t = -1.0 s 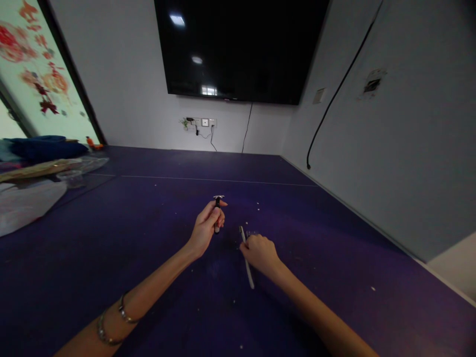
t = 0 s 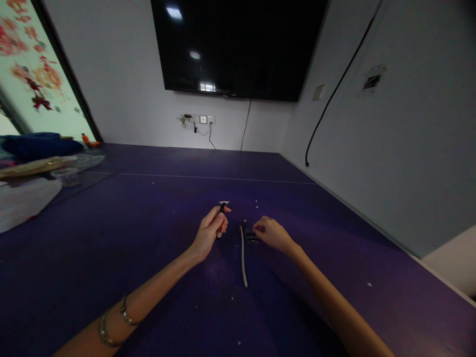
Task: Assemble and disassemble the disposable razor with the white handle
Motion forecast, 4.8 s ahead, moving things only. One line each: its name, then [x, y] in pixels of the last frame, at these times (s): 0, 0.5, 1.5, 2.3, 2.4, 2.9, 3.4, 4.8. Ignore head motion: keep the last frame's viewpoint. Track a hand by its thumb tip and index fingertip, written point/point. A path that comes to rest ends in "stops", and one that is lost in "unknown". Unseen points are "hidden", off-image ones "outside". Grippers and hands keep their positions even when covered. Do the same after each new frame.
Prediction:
razor with white and black handle: [221, 217] [225, 222] [226, 223] [241, 237] [242, 238] [242, 238] [242, 238] [227, 231]
black razor cartridge: hidden hidden [251, 224] [242, 220] [242, 220] [243, 221] [243, 222] [223, 208]
left hand: [225, 213]/[229, 212] [229, 219]/[234, 218] [229, 221]/[234, 218] [246, 244]/[244, 239] [246, 244]/[243, 239] [247, 244]/[243, 241] [248, 244]/[244, 241] [235, 223]/[227, 225]
right hand: [256, 230]/[253, 231] [254, 236]/[251, 235] [257, 229]/[248, 225] [251, 223]/[243, 220] [251, 223]/[242, 221] [253, 223]/[243, 222] [253, 224]/[243, 224] [231, 243]/[236, 250]

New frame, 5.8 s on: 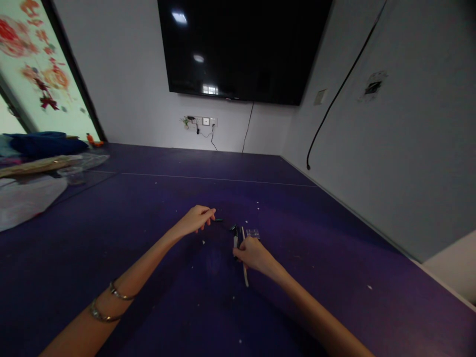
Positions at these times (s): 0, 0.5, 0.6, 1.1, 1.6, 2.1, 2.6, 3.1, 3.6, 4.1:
razor cartridge with green strip: [218, 220] [218, 220] [218, 220] [218, 220] [224, 216] [241, 224] [241, 222] [243, 221] [256, 230] [255, 234]
left hand: [217, 211]/[215, 221] [215, 213]/[213, 221] [214, 217]/[212, 221] [215, 221]/[215, 224] [220, 219]/[222, 219] [237, 228]/[238, 227] [234, 221]/[237, 227] [236, 221]/[239, 223] [251, 244]/[253, 222] [250, 241]/[255, 225]
right hand: [237, 250]/[241, 262] [235, 249]/[242, 262] [239, 243]/[246, 257] [253, 225]/[258, 237] [252, 223]/[249, 225] [247, 229]/[243, 227] [247, 226]/[242, 225] [251, 226]/[244, 223] [263, 231]/[257, 231] [261, 235]/[256, 235]

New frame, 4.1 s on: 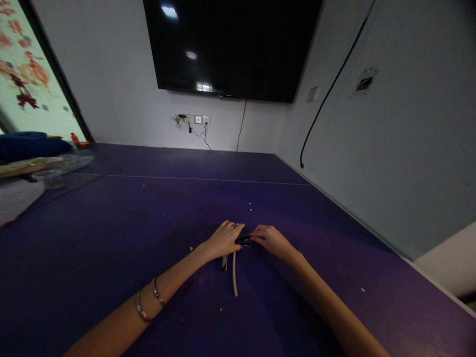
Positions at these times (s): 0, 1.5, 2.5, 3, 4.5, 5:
razor with white and black handle: [225, 262] [225, 262] [225, 262] [225, 262] [223, 256] [224, 248]
left hand: [242, 245]/[247, 227] [242, 245]/[246, 228] [241, 246]/[246, 230] [242, 246]/[246, 229] [228, 244]/[222, 247] [228, 253]/[223, 256]
right hand: [252, 238]/[247, 238] [250, 237]/[246, 237] [251, 239]/[246, 238] [251, 239]/[247, 238] [258, 230]/[251, 227] [255, 232]/[249, 230]

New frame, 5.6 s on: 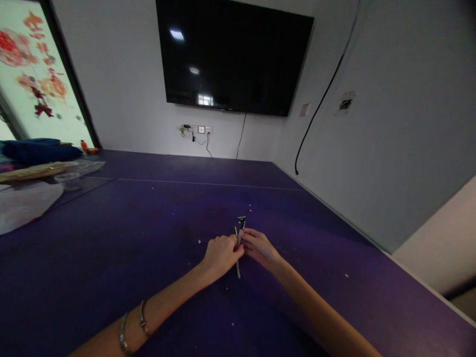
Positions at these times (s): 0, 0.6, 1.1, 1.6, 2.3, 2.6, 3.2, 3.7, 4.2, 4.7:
razor with white and black handle: [240, 233] [303, 240] [309, 242] stops
long curved white handle: [237, 262] [237, 250] [238, 250] [244, 241] [293, 237] [329, 242] [320, 249] [324, 248] [328, 249] [328, 249]
clear plastic cartridge tray: [247, 235] [247, 235] [247, 235] [247, 235] [245, 234] [245, 234] [244, 233] [249, 232] [276, 250] [325, 234]
black razor cartridge: [242, 218] [294, 223] [298, 228] stops
left hand: [240, 246]/[235, 248] [244, 251]/[233, 256] [239, 248]/[234, 252] [244, 240]/[238, 246] [263, 241]/[257, 241] [246, 239]/[246, 225] [244, 238]/[246, 225] [249, 239]/[252, 223] [274, 257]/[280, 234] [259, 246]/[260, 230]
right hand: [240, 234]/[241, 232] [301, 236]/[298, 238] [309, 241]/[304, 243] [286, 230]/[283, 226] [288, 222]/[283, 223] [316, 228]/[317, 233] [312, 237]/[311, 241] [307, 230]/[306, 232] [283, 264]/[275, 240] [331, 244]/[321, 228]

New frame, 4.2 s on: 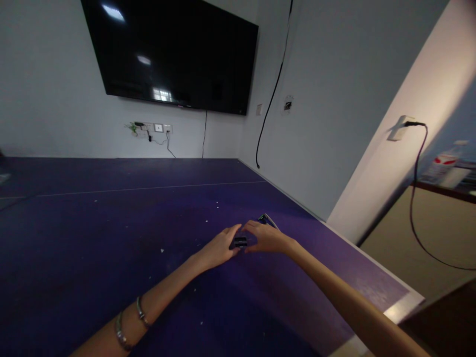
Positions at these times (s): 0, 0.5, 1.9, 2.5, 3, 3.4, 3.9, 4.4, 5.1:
clear plastic cartridge tray: [240, 241] [281, 218] [281, 224] stops
left hand: [239, 248]/[243, 226] [225, 241]/[226, 226] [202, 239]/[204, 227] [150, 234]/[149, 226] [148, 233]/[145, 226] stops
right hand: [247, 252]/[239, 233] [286, 225]/[278, 214] [282, 219]/[274, 212] [232, 221]/[229, 214] [230, 223]/[231, 217] [229, 223]/[231, 216] [231, 221]/[231, 215] [268, 220]/[264, 217] [271, 229]/[269, 229]

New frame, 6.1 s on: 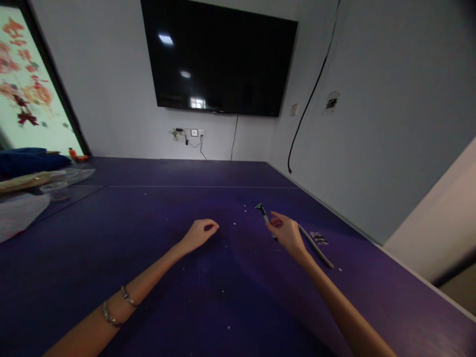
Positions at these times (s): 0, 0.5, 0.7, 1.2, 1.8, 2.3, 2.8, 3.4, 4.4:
razor with white and black handle: [267, 221] [244, 221] [242, 221] [229, 237] [224, 243] [225, 243] [225, 241] stops
long curved white handle: [316, 246] [316, 246] [316, 246] [316, 246] [316, 246] [316, 246] [316, 246] [311, 240] [232, 241]
black razor cartridge: [259, 206] [237, 212] [236, 214] [226, 221] [223, 228] stops
left hand: [218, 226]/[219, 229] [248, 221]/[244, 233] [247, 222]/[242, 235] [232, 230]/[227, 239] [226, 236]/[223, 238] [229, 238]/[223, 241] [228, 241]/[220, 248] stops
right hand: [268, 223]/[269, 212] [248, 229]/[247, 215] [247, 231]/[244, 216] [249, 223]/[249, 214] [267, 223]/[264, 221] [269, 223]/[265, 222] unknown

